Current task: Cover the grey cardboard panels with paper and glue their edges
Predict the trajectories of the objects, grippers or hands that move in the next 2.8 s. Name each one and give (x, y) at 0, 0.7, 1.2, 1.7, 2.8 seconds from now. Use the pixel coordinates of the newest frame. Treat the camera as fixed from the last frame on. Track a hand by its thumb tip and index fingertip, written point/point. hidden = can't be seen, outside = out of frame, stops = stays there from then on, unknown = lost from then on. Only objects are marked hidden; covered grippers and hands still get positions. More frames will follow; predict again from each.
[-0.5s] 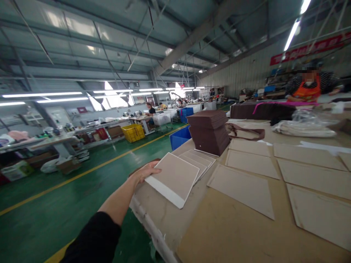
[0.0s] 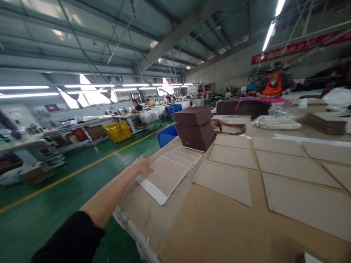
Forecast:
grey cardboard panel with white paper backing: (163, 178) (158, 172) stops
grey cardboard panel: (225, 180) (222, 179) (223, 173) outside hidden
left hand: (159, 165)/(159, 163) (202, 174)/(200, 171) (206, 161)/(206, 167) (259, 194)/(249, 202) outside

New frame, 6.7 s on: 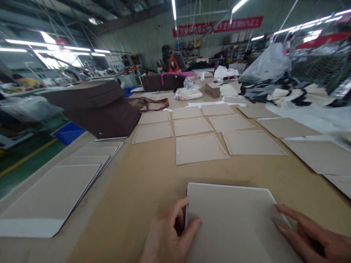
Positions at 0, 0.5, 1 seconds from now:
grey cardboard panel: (233, 223) (234, 229) (241, 232)
left hand: (194, 220)/(193, 204) (209, 238)/(214, 220) (212, 258)/(209, 221)

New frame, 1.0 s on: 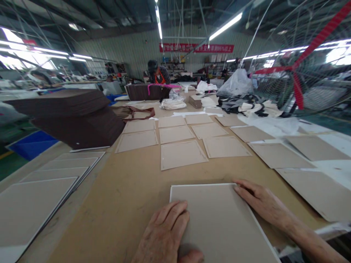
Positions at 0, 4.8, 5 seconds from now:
grey cardboard panel: (137, 140) (65, 180) (132, 184)
left hand: (193, 251)/(190, 217) outside/(5, 221) (107, 214)/(110, 204)

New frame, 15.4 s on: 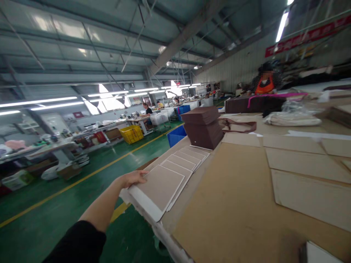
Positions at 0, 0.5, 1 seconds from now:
grey cardboard panel: (158, 187) (167, 179) (167, 179)
white paper sheet: (155, 190) (166, 181) (166, 181)
left hand: (150, 178)/(149, 179) (209, 171)/(207, 164) (274, 194)/(271, 184)

